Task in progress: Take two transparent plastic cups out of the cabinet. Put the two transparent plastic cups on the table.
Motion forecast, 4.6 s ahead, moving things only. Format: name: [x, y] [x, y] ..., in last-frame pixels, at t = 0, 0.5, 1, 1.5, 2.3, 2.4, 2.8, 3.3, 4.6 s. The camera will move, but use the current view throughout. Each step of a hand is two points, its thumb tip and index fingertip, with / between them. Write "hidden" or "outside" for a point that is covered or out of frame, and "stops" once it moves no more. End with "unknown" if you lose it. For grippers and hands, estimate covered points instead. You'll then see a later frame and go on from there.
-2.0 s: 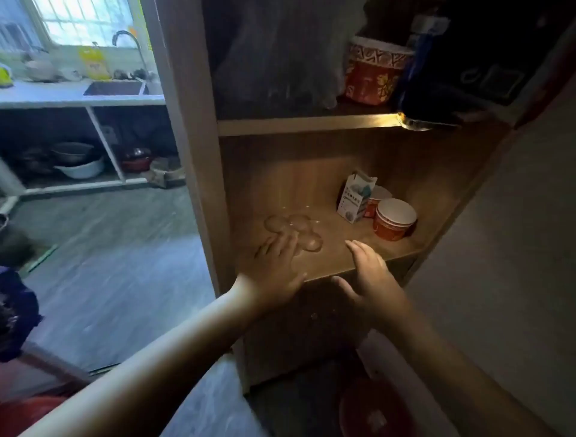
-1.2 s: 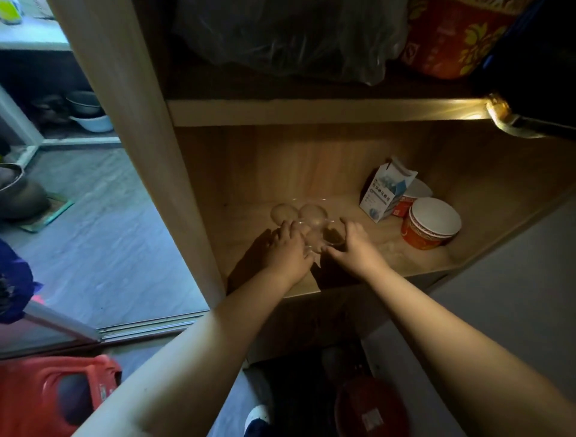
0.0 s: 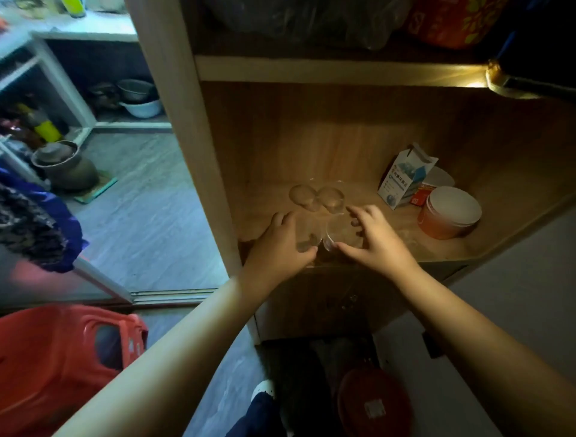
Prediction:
transparent plastic cup: [306, 232] [194, 330] outside hidden hidden hidden hidden hidden hidden
transparent plastic cup: [343, 232] [247, 302] outside hidden hidden hidden hidden hidden outside
left hand: [318, 243]/[299, 209] [208, 359]/[169, 317] outside unknown
right hand: [334, 242]/[346, 201] [229, 349]/[228, 293] outside unknown

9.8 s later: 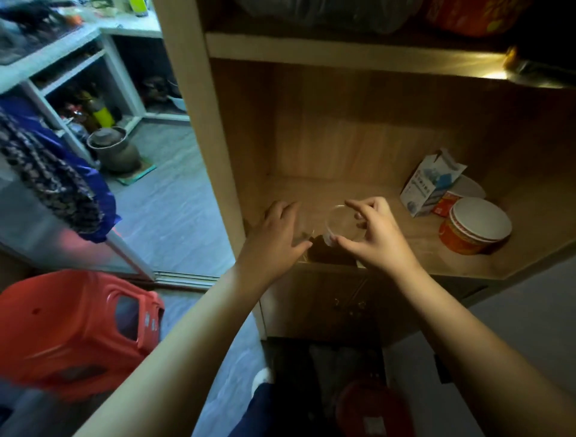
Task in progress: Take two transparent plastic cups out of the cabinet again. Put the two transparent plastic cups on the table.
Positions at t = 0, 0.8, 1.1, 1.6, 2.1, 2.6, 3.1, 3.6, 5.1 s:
transparent plastic cup: [304, 225] outside outside outside outside outside outside outside outside
transparent plastic cup: [344, 226] [21, 326] outside outside outside outside outside outside outside
left hand: [311, 238]/[297, 197] outside outside unknown
right hand: [332, 236]/[345, 197] outside outside outside outside outside outside outside outside

